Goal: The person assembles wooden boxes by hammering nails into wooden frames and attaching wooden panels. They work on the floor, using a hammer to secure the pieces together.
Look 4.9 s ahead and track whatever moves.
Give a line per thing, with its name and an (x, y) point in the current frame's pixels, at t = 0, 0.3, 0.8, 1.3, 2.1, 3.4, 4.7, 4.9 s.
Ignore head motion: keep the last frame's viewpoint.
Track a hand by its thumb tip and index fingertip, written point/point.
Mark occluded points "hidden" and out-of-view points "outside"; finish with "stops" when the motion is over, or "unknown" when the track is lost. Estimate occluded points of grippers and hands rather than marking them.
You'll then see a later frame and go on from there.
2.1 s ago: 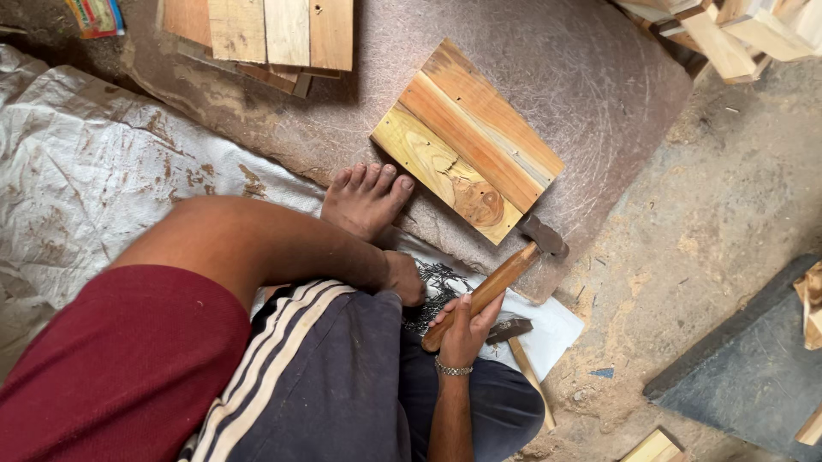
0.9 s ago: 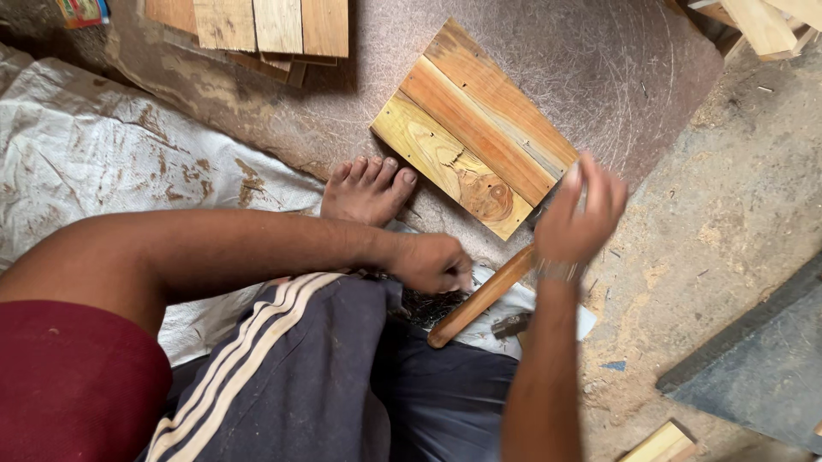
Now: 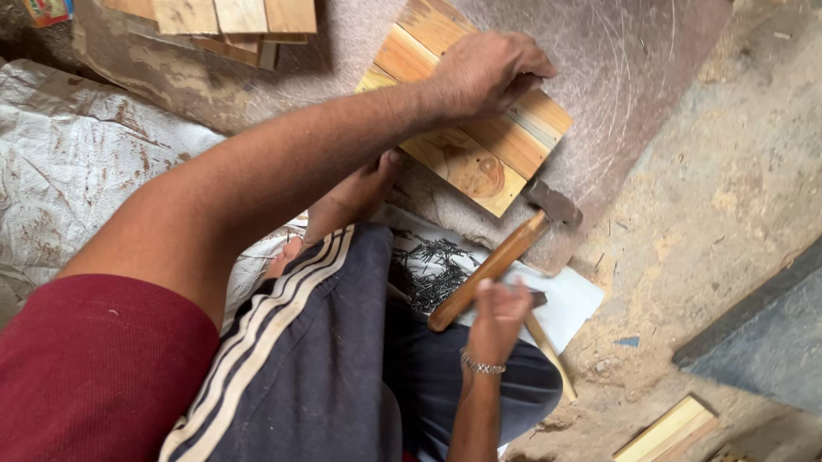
ball-peen hammer with thick brown wooden handle: (503, 254) (513, 266) (571, 230) (646, 192) (543, 164) (506, 248) (619, 220) (527, 246)
left hand: (538, 81)/(544, 76) (539, 78)/(544, 75) (534, 88)/(569, 50) (536, 90)/outside (541, 63)/outside (455, 13)/outside (445, 40)/(400, 16) (443, 48)/(399, 19)
right hand: (489, 279)/(517, 271) (501, 305)/(477, 279) (507, 284)/(530, 263) (549, 261)/(599, 242) (507, 216)/(521, 212) (458, 279)/(460, 284) (532, 262)/(532, 272) (481, 279)/(482, 283)

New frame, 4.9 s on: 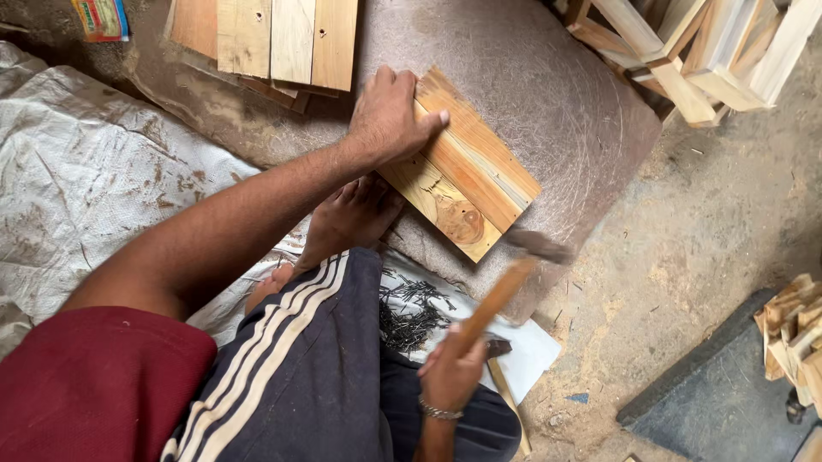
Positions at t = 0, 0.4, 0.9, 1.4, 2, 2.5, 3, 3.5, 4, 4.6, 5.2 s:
ball-peen hammer with thick brown wooden handle: (498, 295) (502, 288) (500, 308) (491, 308) (491, 308) (488, 303) (491, 294) (493, 292) (474, 297) (466, 293) (474, 289)
wooden box with yellow and orange slatted base: (450, 166) (596, 153) (493, 139) (493, 139) (490, 138) (511, 190) outside outside hidden hidden hidden
open rectangular wooden frame: (751, 49) (751, 49) (751, 49) (751, 49) (751, 49) (751, 49) (751, 49) (751, 49) (751, 49) (751, 49) (679, 159)
left hand: (443, 119)/(409, 90) (546, 188)/(607, 127) (424, 213)/(433, 194) (410, 164)/(410, 141) (420, 203)/(426, 189) (442, 235)/(451, 220) (420, 145)/(428, 127) (367, 203)/(387, 182) (584, 10)/outside (638, 59)/(684, 41) (646, 64)/(628, 81)
right hand: (454, 323)/(454, 327) (461, 313)/(456, 314) (461, 315)/(449, 323) (450, 307)/(439, 320) (450, 308)/(438, 322) (448, 301)/(436, 316) (447, 293)/(434, 310) (441, 283)/(433, 295) (433, 296)/(426, 306) (423, 296)/(414, 306) (429, 291)/(416, 306)

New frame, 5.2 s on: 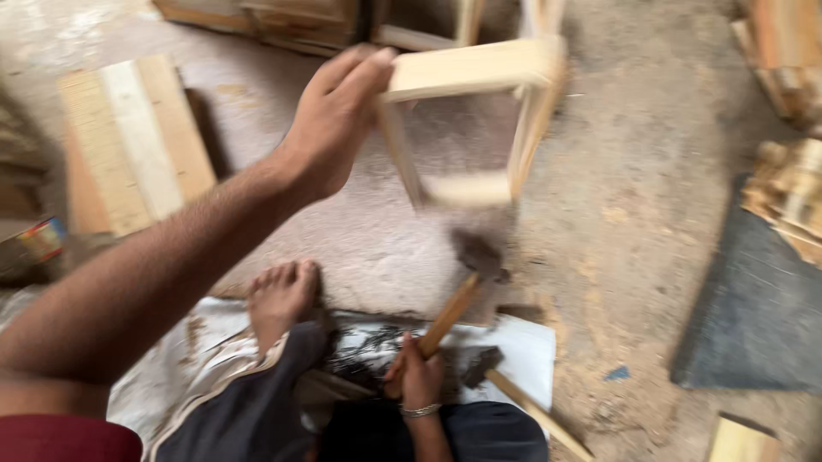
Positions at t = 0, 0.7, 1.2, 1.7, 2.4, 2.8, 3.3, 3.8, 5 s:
ball-peen hammer with thick brown wooden handle: (451, 312) (461, 319) (461, 321) (461, 320) (462, 319) (463, 319) (466, 320) (469, 319) (464, 303)
open rectangular wooden frame: (469, 122) (376, 210) (375, 208) (372, 202) (334, 185) (346, 190) (368, 208) (370, 197) (372, 197)
left hand: (389, 73)/(400, 89) (288, 206)/(300, 221) (286, 207)/(300, 223) (297, 197)/(301, 203) (384, 264)/(390, 253) (278, 168)/(271, 165) (334, 167)/(320, 126) (331, 166)/(318, 135) (349, 175)/(338, 138)
right hand: (409, 333)/(404, 353) (421, 335)/(415, 351) (422, 335)/(416, 352) (423, 335)/(416, 353) (424, 334)/(419, 352) (425, 335)/(419, 349) (453, 338)/(438, 331) (442, 343)/(445, 343) (440, 347)/(472, 318)

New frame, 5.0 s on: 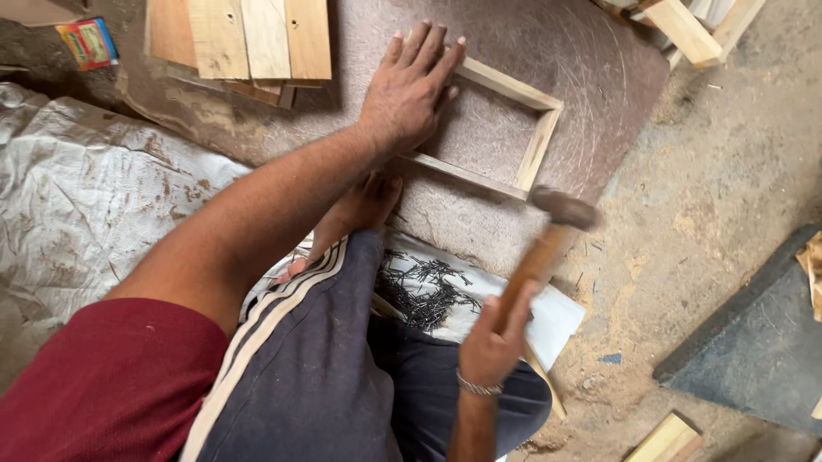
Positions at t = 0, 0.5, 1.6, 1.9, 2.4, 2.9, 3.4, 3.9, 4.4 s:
ball-peen hammer with thick brown wooden handle: (530, 267) (532, 279) (501, 261) (496, 275) (548, 275) (496, 291) (544, 259) (521, 293) (514, 141)
open rectangular wooden frame: (473, 126) (473, 126) (581, 100) (476, 119) (473, 115) (472, 132) stops
left hand: (456, 89)/(458, 40) (457, 92)/(457, 37) (515, 101)/(533, 58) (406, 167)/(442, 165) (451, 179)/(458, 63) (427, 180)/(478, 74) (425, 181)/(476, 76) (432, 186)/(478, 73) (430, 182)/(390, 69)
right hand: (493, 299)/(534, 283) (489, 306)/(531, 300) (477, 264)/(503, 251) (475, 286)/(505, 278) (529, 284)/(557, 276) (466, 314)/(505, 297) (510, 283)/(550, 273) (485, 308)/(530, 292) (467, 202)/(513, 170)

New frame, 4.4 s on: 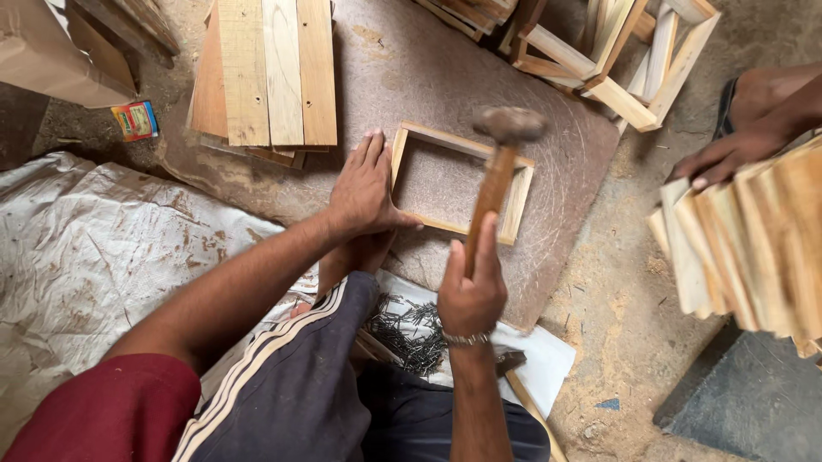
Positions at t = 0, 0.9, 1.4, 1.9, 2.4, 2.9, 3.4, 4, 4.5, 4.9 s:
ball-peen hammer with thick brown wooden handle: (492, 193) (467, 189) (460, 270) (485, 321) stops
open rectangular wooden frame: (460, 182) (460, 182) (460, 182) (460, 182) (458, 181) (490, 186) (466, 151) (453, 173) stops
three-slat wooden panel with pale centre strip: (277, 64) (277, 64) (277, 64) (277, 64) (277, 64) (277, 64) (277, 64) (277, 64) (278, 78) (336, 86)
left hand: (422, 230)/(385, 137) (418, 233)/(391, 139) (419, 231)/(393, 135) (417, 226)/(420, 154) (415, 230)/(421, 217) (458, 193)/(464, 161) (479, 187)/(482, 105) (446, 206)/(472, 123) (333, 89)/(241, 28) (300, 59)/(349, 59)
right hand: (455, 245)/(493, 217) (444, 234)/(478, 200) (436, 313)/(464, 285) (451, 341)/(494, 327) (456, 328)/(493, 323) stops

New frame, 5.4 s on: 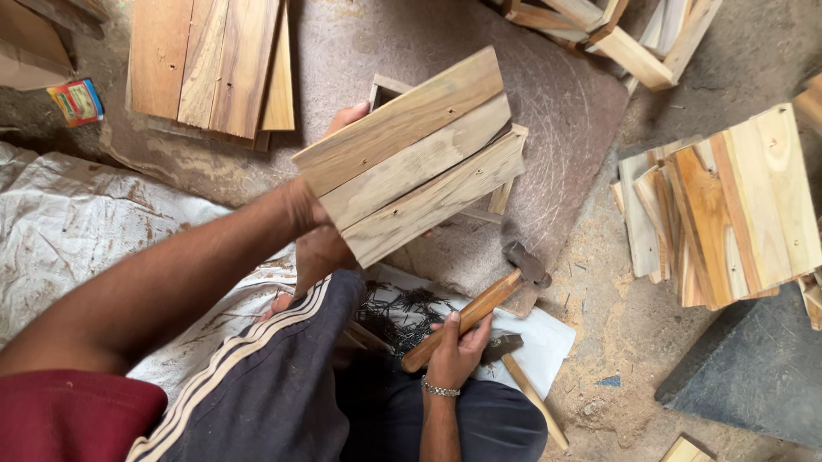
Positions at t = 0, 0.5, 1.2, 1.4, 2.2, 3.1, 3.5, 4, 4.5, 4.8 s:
three-slat wooden panel with pale centre strip: (411, 157) (449, 129) (434, 151) (432, 151) (421, 159) (425, 156) (423, 158) (423, 165) (426, 163) (433, 165)
left hand: (361, 97)/(430, 134) (426, 115)/(455, 138) (387, 135)/(368, 80) (386, 111)/(370, 84) (370, 112)/(361, 78) (379, 92)/(387, 70) (378, 96)/(383, 75) (429, 149)/(425, 109) (411, 148)/(410, 99) (407, 140)/(396, 92)
right hand: (454, 313)/(490, 306) (457, 312)/(485, 305) (467, 279)/(523, 266) (458, 232)/(518, 198) (440, 242)/(491, 217) (451, 237)/(494, 218) (450, 238)/(487, 227) (437, 237)/(471, 225) (420, 230)/(454, 222) (419, 231)/(453, 222)

